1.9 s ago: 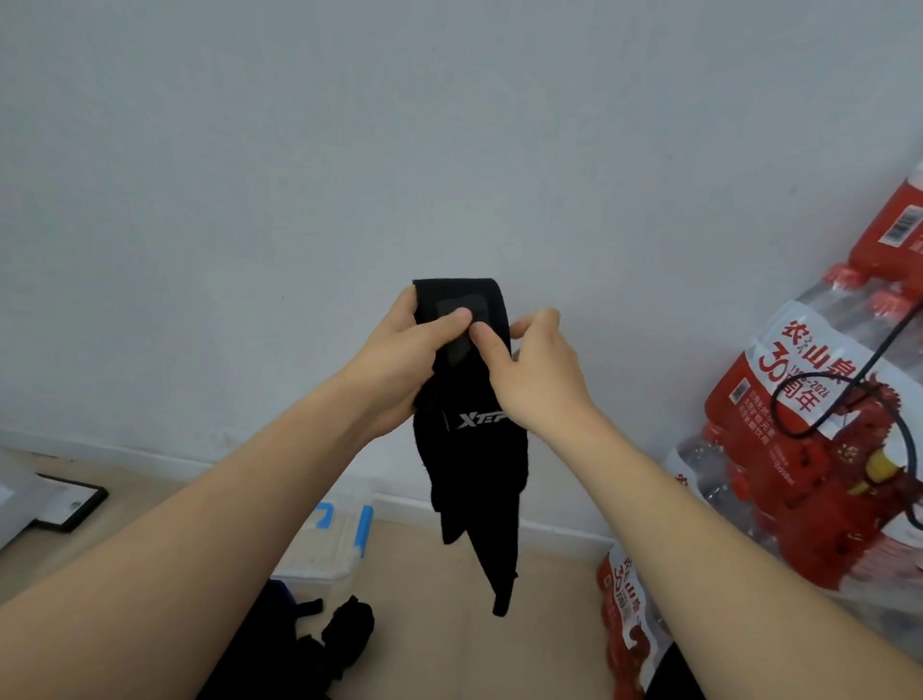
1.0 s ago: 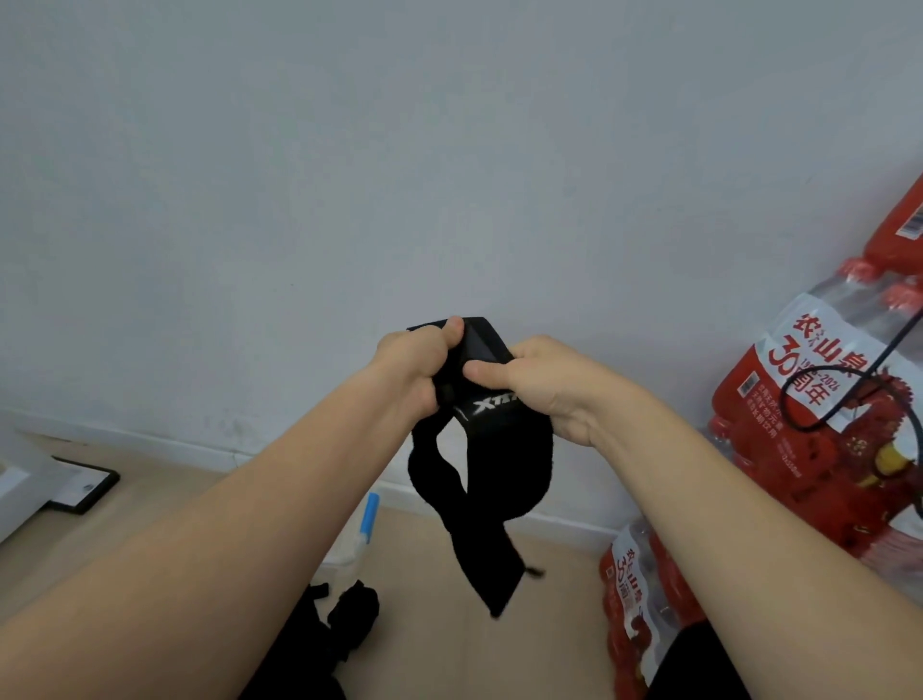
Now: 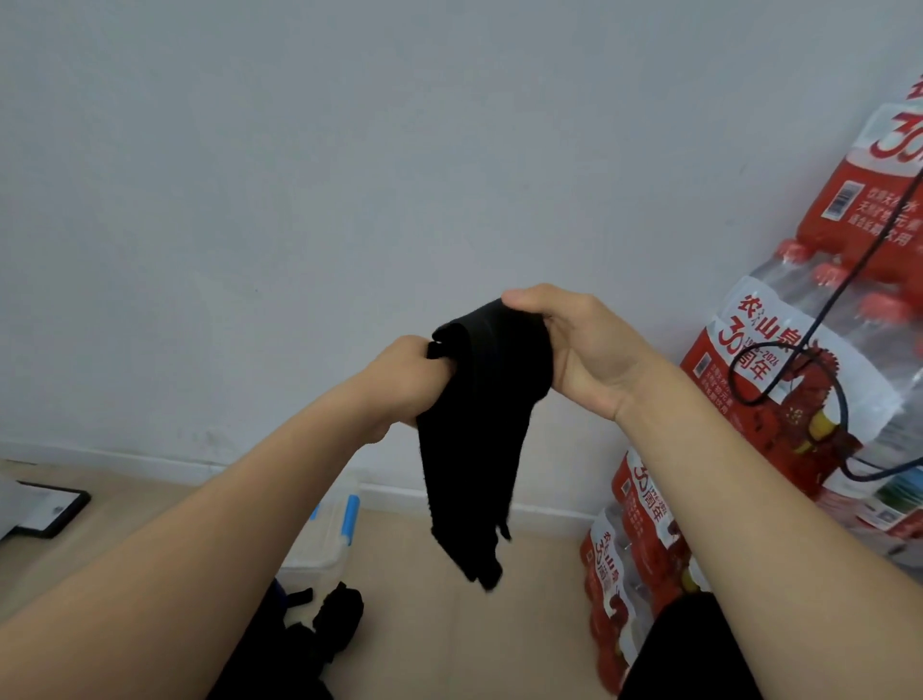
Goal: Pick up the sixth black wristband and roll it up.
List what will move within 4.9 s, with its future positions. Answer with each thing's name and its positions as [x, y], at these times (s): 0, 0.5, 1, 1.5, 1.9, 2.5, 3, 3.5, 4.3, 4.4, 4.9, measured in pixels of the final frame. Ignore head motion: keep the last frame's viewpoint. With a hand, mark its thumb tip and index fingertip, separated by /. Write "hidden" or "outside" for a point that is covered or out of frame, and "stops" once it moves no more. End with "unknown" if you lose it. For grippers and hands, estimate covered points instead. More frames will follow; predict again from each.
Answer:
black Xtep wristband: [483, 397] [500, 432] [479, 421] [432, 366] [413, 373] [449, 379] [452, 385] [442, 392] [451, 399] [456, 400] [457, 403]
left hand: [447, 363]/[453, 387] [456, 445]/[463, 474] [454, 472]/[475, 443] [441, 339]/[452, 324] [450, 321]/[438, 343] [453, 306]/[455, 321] [468, 300]/[431, 355] [451, 310]/[466, 314] [462, 330]/[459, 316] [462, 327]/[460, 318] [450, 320]/[465, 332]
right hand: [502, 302]/[487, 325] [503, 356]/[481, 326] [480, 350]/[463, 347] [470, 355]/[473, 301] [460, 369]/[444, 330] [478, 308]/[475, 308] [481, 311]/[485, 317] [477, 324]/[476, 306] [462, 332]/[472, 325] [465, 326]/[477, 322] [464, 338]/[468, 315]

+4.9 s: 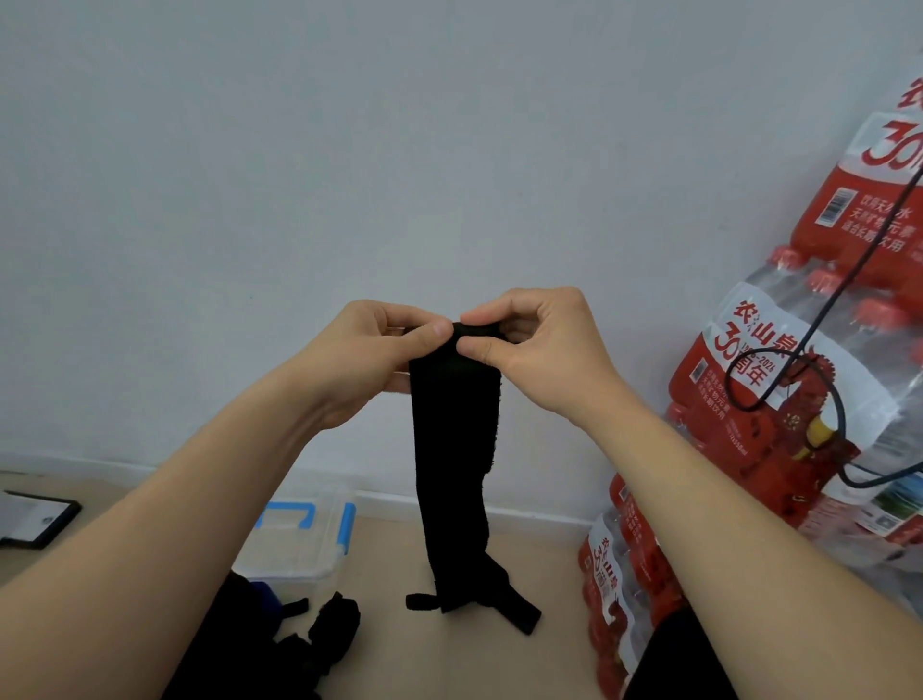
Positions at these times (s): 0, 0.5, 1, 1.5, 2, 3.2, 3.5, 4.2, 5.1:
black Xtep wristband: [454, 411] [456, 399] [455, 390] [456, 389] [446, 391] [433, 392] [453, 384] [445, 385] [453, 388]
left hand: [447, 328]/[461, 339] [439, 315]/[461, 328] [447, 326]/[464, 315] [447, 325]/[461, 319] [444, 314]/[454, 319] [443, 345]/[446, 316] [436, 320]/[450, 313] [448, 336]/[453, 308] [443, 308]/[453, 310]
right hand: [461, 345]/[464, 323] [470, 335]/[474, 315] [477, 327]/[482, 305] [466, 331]/[475, 305] [477, 299]/[471, 320] [466, 304]/[450, 329] [458, 319]/[463, 287] [474, 317]/[471, 295] [471, 299]/[467, 342]

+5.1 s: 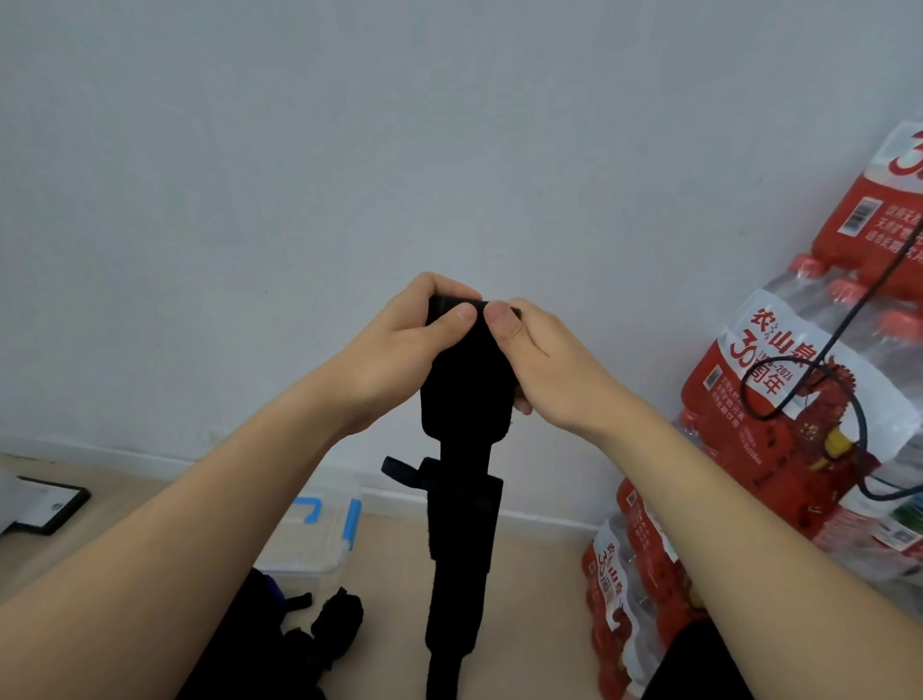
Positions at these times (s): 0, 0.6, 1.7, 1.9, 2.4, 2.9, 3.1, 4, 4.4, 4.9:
black Xtep wristband: [469, 387] [464, 365] [452, 358] [461, 362] [465, 371] [467, 357] [466, 354] [477, 358] [471, 373] [468, 368]
left hand: [462, 307]/[470, 309] [460, 309]/[462, 295] [448, 298]/[450, 275] [455, 328]/[460, 278] [450, 354]/[468, 299] [462, 330]/[475, 328] [458, 336]/[477, 333] [471, 347]/[483, 323] [468, 355]/[482, 312] [467, 331]/[469, 298]
right hand: [490, 298]/[484, 341] [483, 314]/[494, 307] [465, 344]/[499, 314] [472, 337]/[470, 320] [473, 337]/[475, 300] [487, 324]/[496, 285] [481, 328]/[494, 289] [493, 343]/[496, 290] [506, 305]/[502, 343] [492, 301]/[486, 301]

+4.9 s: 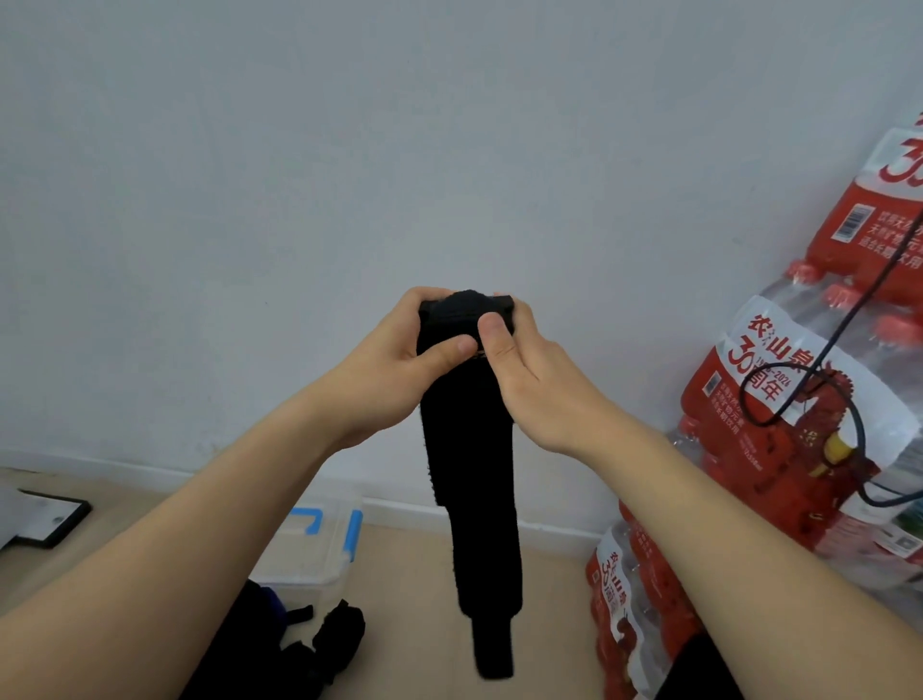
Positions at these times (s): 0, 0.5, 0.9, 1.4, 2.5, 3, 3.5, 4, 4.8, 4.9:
black Xtep wristband: [466, 378] [469, 377] [470, 373] [471, 355] [456, 379] [479, 316] [488, 381] [474, 331] [481, 352] [480, 351]
left hand: [464, 341]/[466, 309] [477, 345]/[475, 311] [477, 338]/[470, 297] [437, 347]/[475, 307] [451, 356]/[470, 312] [468, 365]/[483, 328] [494, 360]/[484, 307] [484, 329]/[486, 325] [489, 355]/[480, 344] [496, 373]/[479, 335]
right hand: [488, 311]/[483, 311] [494, 326]/[489, 302] [501, 310]/[484, 306] [501, 349]/[505, 299] [483, 366]/[502, 321] [527, 337]/[490, 335] [495, 333]/[476, 339] [494, 316]/[492, 306] [496, 309]/[494, 326] [493, 312]/[491, 336]

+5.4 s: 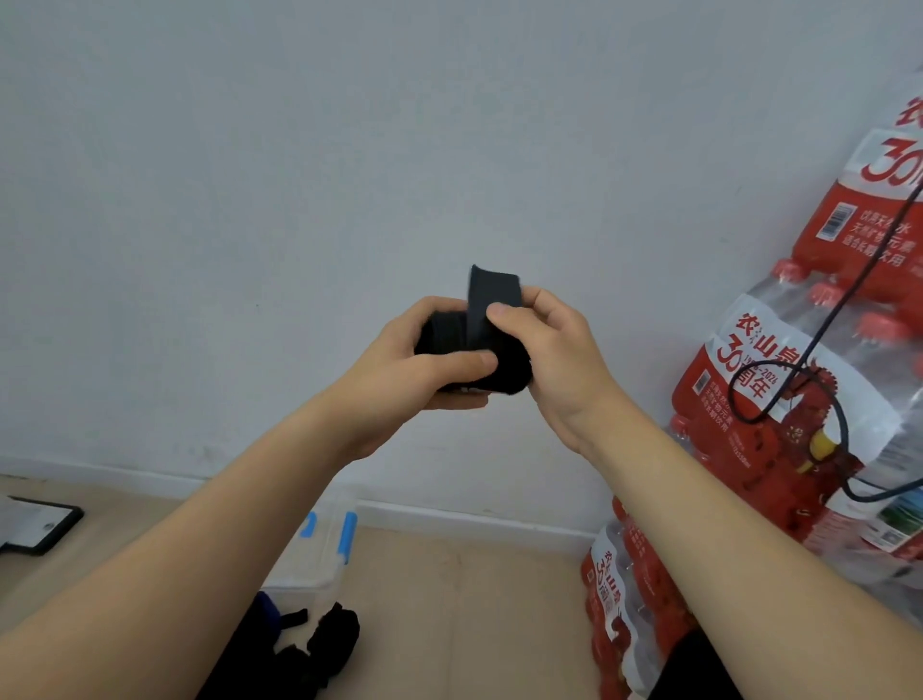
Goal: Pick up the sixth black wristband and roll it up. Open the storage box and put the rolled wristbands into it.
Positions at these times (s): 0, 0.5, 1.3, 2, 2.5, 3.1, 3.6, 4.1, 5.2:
black Xtep wristband: [479, 343] [473, 361] [474, 384] [416, 439] [347, 611] [362, 696] [352, 692] stops
clear storage box with blue latches: [306, 572] [306, 572] [306, 572] [306, 572] [306, 572] [306, 572] [273, 553] [310, 515] outside
clear box lid with blue handle: [310, 538] [310, 538] [310, 538] [310, 538] [310, 538] [310, 538] [238, 542] [232, 552] outside
left hand: [489, 362]/[482, 323] [496, 367]/[477, 310] [491, 341]/[483, 348] [380, 381]/[405, 389] [286, 604]/[303, 578] [268, 611]/[282, 574] [280, 597]/[291, 572] [324, 547]/[338, 531] outside
right hand: [491, 310]/[487, 313] [476, 304]/[486, 320] [495, 356]/[462, 367] [394, 371]/[374, 421] [332, 639]/[359, 568] outside/[368, 667] outside/[357, 659] [407, 546]/[402, 556] outside

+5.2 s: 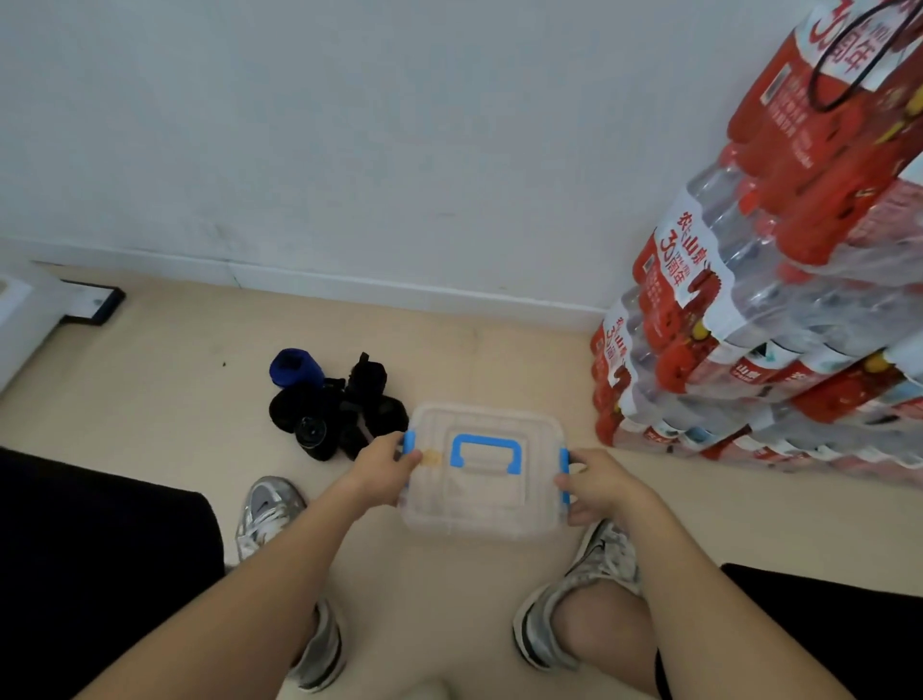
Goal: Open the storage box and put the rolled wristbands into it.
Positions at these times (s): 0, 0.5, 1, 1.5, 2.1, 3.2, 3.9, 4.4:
black Xtep wristband: [387, 417] [387, 417] [387, 417] [387, 417] [387, 417] [378, 378] [458, 483] [433, 494]
clear storage box with blue latches: [483, 483] [470, 479] [472, 476] [474, 478] [475, 479] [467, 472] [482, 472] [483, 477]
clear box lid with blue handle: [485, 460] [478, 454] [473, 457] [480, 452] [504, 405] [475, 408] stops
left hand: [416, 451]/[416, 446] [392, 463]/[404, 456] [391, 484]/[402, 480] [388, 489]/[388, 477] [386, 473]/[389, 483] [361, 361]/[354, 362] [398, 463]/[386, 465] [401, 483]/[394, 486]
right hand: [558, 483]/[554, 469] [496, 476]/[496, 464] [477, 515]/[458, 486] [464, 511]/[467, 488] [499, 420]/[504, 405] [488, 391]/[480, 367] [450, 515]/[455, 464] [438, 501]/[438, 470]

